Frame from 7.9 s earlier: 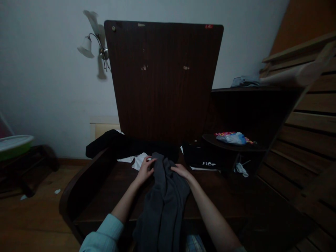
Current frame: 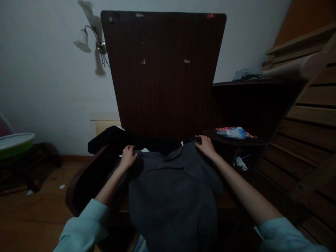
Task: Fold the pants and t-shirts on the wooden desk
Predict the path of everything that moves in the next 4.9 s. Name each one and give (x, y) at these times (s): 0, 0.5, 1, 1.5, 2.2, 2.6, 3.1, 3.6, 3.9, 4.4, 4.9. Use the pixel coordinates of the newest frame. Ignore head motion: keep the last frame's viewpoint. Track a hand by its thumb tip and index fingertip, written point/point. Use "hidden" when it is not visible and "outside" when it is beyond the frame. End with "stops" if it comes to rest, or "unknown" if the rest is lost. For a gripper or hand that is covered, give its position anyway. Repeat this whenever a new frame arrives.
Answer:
left hand: (137, 153)/(136, 148) (156, 175)/(154, 167) (151, 170)/(152, 168) (130, 183)/(128, 190) (129, 165)/(133, 165) (121, 153)/(118, 149) (135, 175)/(135, 174) (148, 185)/(152, 185) (152, 156)/(153, 157) (150, 158)/(151, 158) (155, 151)/(153, 144)
right hand: (195, 144)/(196, 140) (193, 173)/(193, 174) (225, 151)/(225, 150) (212, 173)/(216, 184) (214, 161)/(213, 162) (226, 144)/(230, 145) (195, 170)/(194, 168) (176, 179)/(177, 178) (183, 151)/(179, 148) (187, 148)/(184, 147) (173, 143)/(174, 136)

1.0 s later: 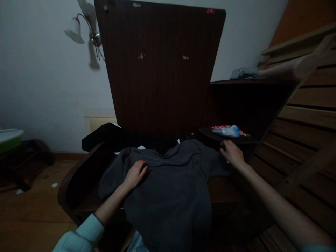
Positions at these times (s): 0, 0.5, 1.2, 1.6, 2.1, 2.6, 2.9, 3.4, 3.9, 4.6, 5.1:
dark gray t-shirt: (168, 193) (167, 193) (169, 192) (171, 188) (171, 197) (170, 195) (169, 192) (169, 191) (171, 188) stops
left hand: (147, 167)/(148, 166) (126, 180)/(124, 187) (125, 162)/(129, 162) (116, 151)/(113, 146) (131, 173)/(130, 172) (144, 182)/(148, 182) (148, 153)/(149, 154) (146, 156)/(147, 155) (151, 149)/(150, 141) (112, 174)/(115, 176) (119, 146)/(125, 145)
right hand: (219, 148)/(219, 147) (206, 170)/(210, 180) (209, 157)/(208, 159) (221, 141)/(224, 142) (191, 166)/(189, 165) (172, 176)/(172, 175) (179, 148)/(175, 145) (183, 145)/(180, 145) (169, 141)/(171, 134) (150, 167)/(149, 162) (152, 166)/(150, 163)

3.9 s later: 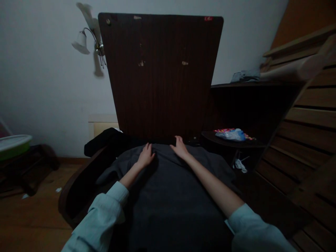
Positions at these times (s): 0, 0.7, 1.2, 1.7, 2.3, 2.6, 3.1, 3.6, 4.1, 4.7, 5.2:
dark gray t-shirt: (173, 196) (174, 195) (176, 196) (177, 198) (178, 198) (177, 199) (176, 192) (178, 191) (178, 195) (173, 196) (175, 196)
left hand: (153, 154)/(151, 146) (114, 181)/(117, 183) (121, 151)/(127, 151) (125, 153)/(135, 154) (129, 184)/(132, 180) (121, 182)/(124, 179) (119, 184)/(123, 183) (119, 184)/(125, 178) (118, 181)/(122, 179) (114, 177)/(119, 177) (150, 173)/(149, 164)
right hand: (171, 146)/(173, 139) (152, 173)/(151, 168) (154, 173)/(152, 169) (161, 158)/(158, 162) (156, 169)/(157, 168) (159, 160)/(161, 161) (143, 150)/(140, 150) (153, 165)/(154, 162) (156, 168)/(157, 165) (158, 175)/(158, 176) (153, 164)/(155, 163)

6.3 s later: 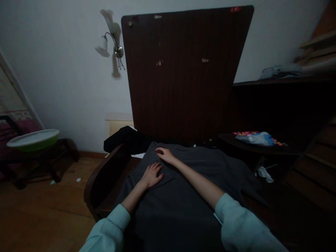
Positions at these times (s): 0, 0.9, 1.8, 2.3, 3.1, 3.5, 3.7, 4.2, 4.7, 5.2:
left hand: (162, 175)/(163, 168) (164, 166)/(163, 165) (165, 166)/(162, 164) (165, 166)/(163, 164) (184, 170)/(181, 166) (201, 174)/(201, 172) (204, 168)/(204, 166) unknown
right hand: (158, 156)/(155, 152) (239, 158)/(242, 160) (217, 154)/(214, 153) (208, 148)/(205, 149) (236, 187)/(232, 173) (237, 195)/(234, 181) (235, 192)/(233, 178) (243, 190)/(231, 178) (228, 191)/(218, 182) (214, 194)/(209, 192)

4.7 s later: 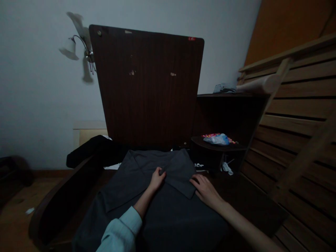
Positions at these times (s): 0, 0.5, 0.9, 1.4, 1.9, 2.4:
left hand: (165, 173)/(163, 173) (163, 170)/(163, 168) (181, 184)/(181, 172) (194, 194)/(197, 195) (197, 202)/(195, 195) (197, 202)/(197, 191)
right hand: (197, 189)/(189, 182) (185, 195)/(181, 193) (192, 160)/(190, 160) (186, 154)/(186, 154) (182, 152)/(182, 150) (171, 166)/(172, 163)

